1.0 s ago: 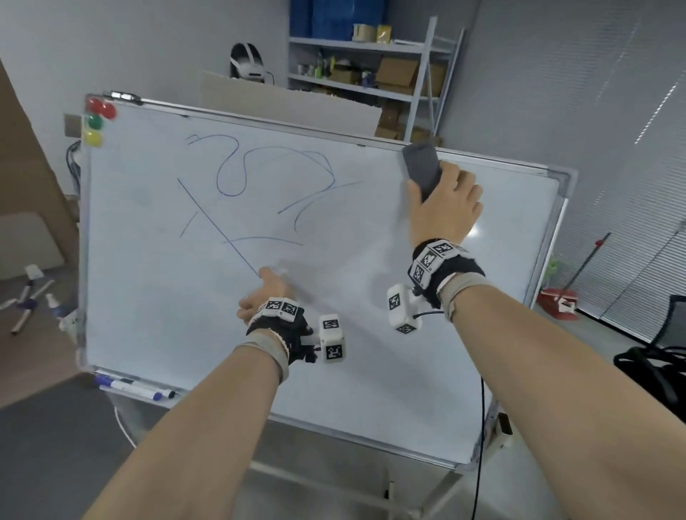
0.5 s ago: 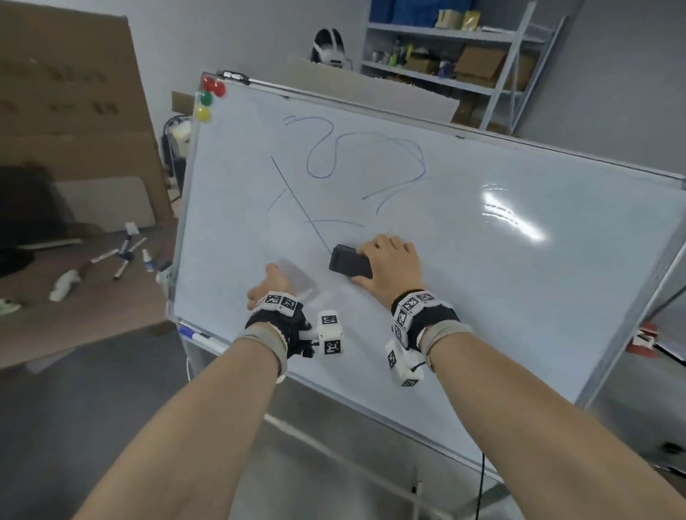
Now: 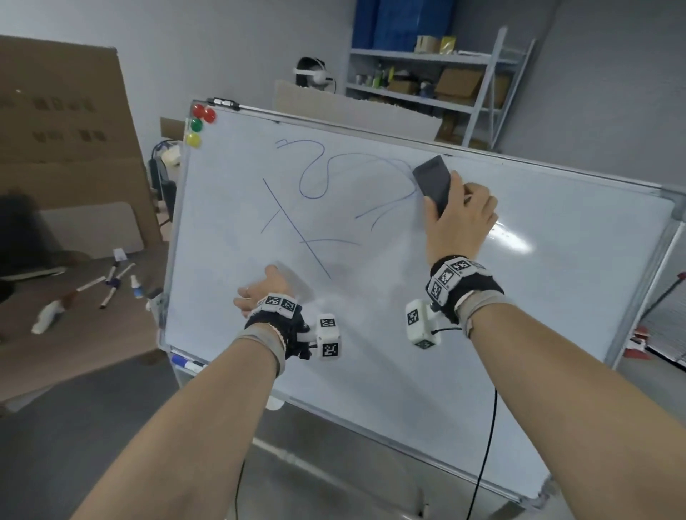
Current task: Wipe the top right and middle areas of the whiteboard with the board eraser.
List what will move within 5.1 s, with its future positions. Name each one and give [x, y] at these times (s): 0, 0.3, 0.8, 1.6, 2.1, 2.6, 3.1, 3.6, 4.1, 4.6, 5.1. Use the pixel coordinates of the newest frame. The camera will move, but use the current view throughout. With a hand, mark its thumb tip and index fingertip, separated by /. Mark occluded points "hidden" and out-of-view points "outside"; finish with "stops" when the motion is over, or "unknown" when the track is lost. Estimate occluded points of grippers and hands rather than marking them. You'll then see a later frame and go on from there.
dark gray board eraser: [435, 183] [336, 243] [380, 195] [282, 245] [252, 225] [242, 213] [245, 172] [247, 165] [262, 143] [323, 143] [309, 165]
left hand: [270, 272]/[244, 294] [252, 254]/[224, 274] [264, 248]/[240, 265] [228, 238]/[199, 255] [198, 198]/[171, 208] [185, 207]/[185, 227] [180, 171]/[187, 187] [183, 163]/[195, 188] [179, 165]/[191, 189] [184, 169]/[191, 191] [182, 174]/[188, 193]
right hand: [429, 201]/[454, 179] [340, 258]/[345, 229] [375, 206]/[396, 187] [284, 257]/[287, 232] [252, 238]/[256, 213] [239, 227]/[249, 203] [236, 183]/[258, 164] [239, 177]/[260, 161] [255, 154]/[278, 137] [309, 150]/[339, 142] [295, 173]/[324, 161]

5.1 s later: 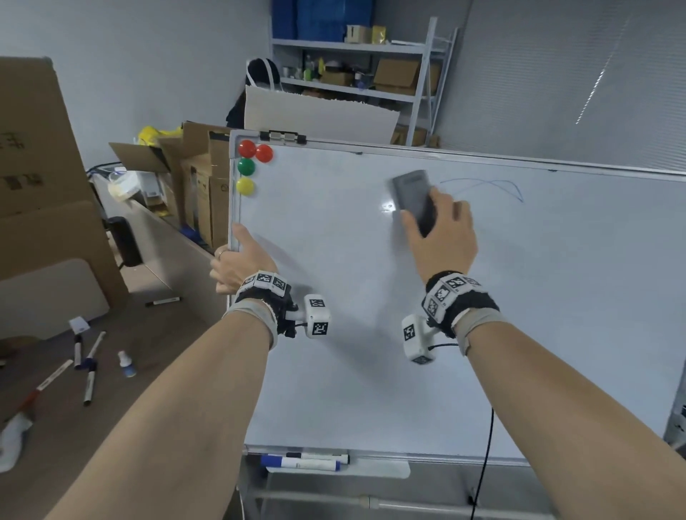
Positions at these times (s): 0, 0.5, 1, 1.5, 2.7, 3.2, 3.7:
dark gray board eraser: [416, 201] [423, 214] [508, 189] [517, 190] [481, 221] [522, 269] [435, 381]
left hand: [234, 229]/[232, 249] [343, 185]/[308, 157] [397, 150]/[396, 150] [402, 151]/[392, 151] [408, 166]/[388, 152] [471, 231]/[444, 191] [356, 352]/[313, 330]
right hand: [404, 214]/[430, 194] [417, 230]/[437, 201] [494, 199]/[523, 182] [508, 201]/[538, 182] [475, 234]/[500, 206] [526, 284]/[533, 254] [440, 399]/[441, 365]

